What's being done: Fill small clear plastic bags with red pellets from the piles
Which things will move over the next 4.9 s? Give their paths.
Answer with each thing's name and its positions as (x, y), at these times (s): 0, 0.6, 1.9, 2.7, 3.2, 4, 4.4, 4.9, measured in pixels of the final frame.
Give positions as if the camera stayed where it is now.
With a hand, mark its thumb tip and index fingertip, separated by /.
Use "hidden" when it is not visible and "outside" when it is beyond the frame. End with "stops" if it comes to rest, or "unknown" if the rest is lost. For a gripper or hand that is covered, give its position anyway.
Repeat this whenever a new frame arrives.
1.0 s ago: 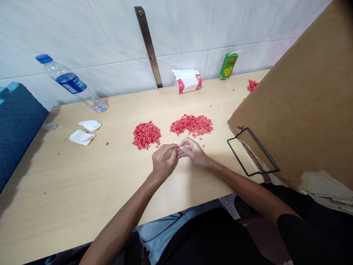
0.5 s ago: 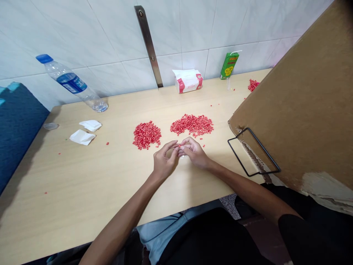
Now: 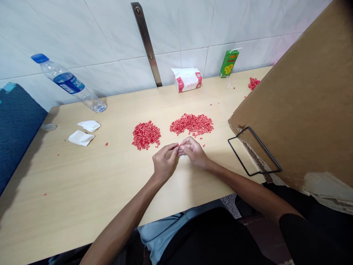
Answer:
pinch of red pellets: hidden hidden hidden hidden (196, 133) (187, 142) (179, 147) hidden
left hand: (177, 148)/(178, 145) (177, 148)/(179, 145) (178, 148)/(179, 147) (176, 155)/(176, 150) (174, 150)/(172, 152) (175, 148)/(175, 149) (177, 149)/(177, 151) (177, 151)/(177, 153)
right hand: (180, 147)/(183, 145) (180, 147)/(183, 145) (180, 150)/(180, 147) (201, 136)/(203, 139) (198, 132)/(198, 135) (190, 145)/(188, 145) (181, 150)/(178, 150) (183, 149)/(181, 151)

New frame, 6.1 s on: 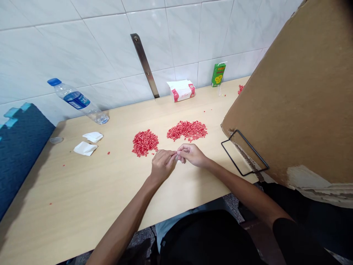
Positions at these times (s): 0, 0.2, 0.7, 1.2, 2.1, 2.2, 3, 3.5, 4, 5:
left hand: (175, 156)/(176, 155) (174, 155)/(176, 156) (174, 156)/(175, 157) (172, 155)/(172, 155) (173, 154)/(174, 150) (173, 154)/(174, 149) (174, 154)/(173, 150) (174, 154)/(175, 156) (173, 155)/(174, 158) (178, 160)/(180, 161)
right hand: (177, 153)/(177, 154) (177, 152)/(178, 155) (177, 156)/(177, 158) (177, 155)/(177, 155) (178, 155)/(177, 156) (178, 155)/(177, 155) (178, 153)/(178, 155) (178, 152)/(179, 153) (179, 149)/(177, 152) (180, 147)/(187, 159)

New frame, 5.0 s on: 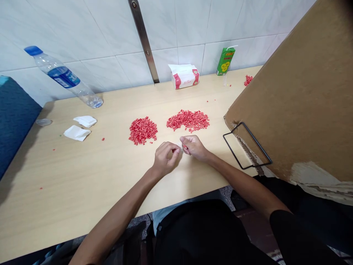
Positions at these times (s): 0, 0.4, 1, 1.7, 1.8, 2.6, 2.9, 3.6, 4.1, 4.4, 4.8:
left hand: (178, 150)/(180, 151) (178, 150)/(179, 152) (178, 149)/(179, 152) (179, 150)/(180, 152) (180, 150)/(180, 152) (182, 151)/(181, 152) (181, 150)/(182, 152) (182, 152)/(182, 152) (182, 150)/(182, 149) (177, 147)/(177, 146) (175, 145)/(176, 143)
right hand: (180, 137)/(186, 149) (178, 139)/(186, 150) (178, 140)/(187, 149) (177, 141)/(188, 149) (177, 142)/(187, 149) (176, 145)/(186, 152) (177, 144)/(187, 151) (176, 145)/(186, 152) (177, 140)/(185, 150) (180, 137)/(180, 148) (176, 143)/(177, 147)

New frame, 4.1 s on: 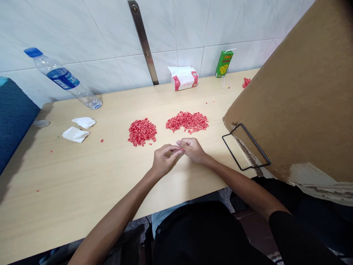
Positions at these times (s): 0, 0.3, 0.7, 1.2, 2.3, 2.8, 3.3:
left hand: (181, 151)/(181, 151) (177, 148)/(177, 147) (175, 146)/(175, 144) (177, 148)/(176, 146) (179, 150)/(176, 148) stops
right hand: (177, 141)/(184, 151) (180, 138)/(179, 149) (176, 145)/(177, 148) (177, 145)/(178, 148) (176, 146)/(179, 150) stops

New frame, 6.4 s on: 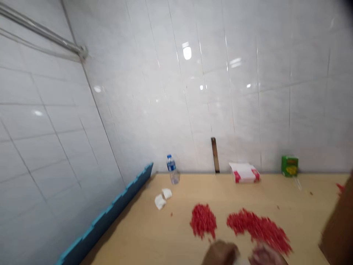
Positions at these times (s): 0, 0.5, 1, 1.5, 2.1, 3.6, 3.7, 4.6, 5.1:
small clear plastic bag: (242, 261) (249, 264) (248, 261) (248, 264) (250, 263) outside stops
left hand: (234, 256)/(235, 250) (243, 259)/(245, 262) (244, 259)/(244, 259) (246, 262)/(246, 263) (248, 263)/(249, 262) outside outside outside outside
right hand: (242, 231)/(241, 226) (256, 252)/(257, 252) (253, 251)/(252, 254) (250, 255)/(253, 261) (251, 257)/(250, 261) (252, 261)/outside stops

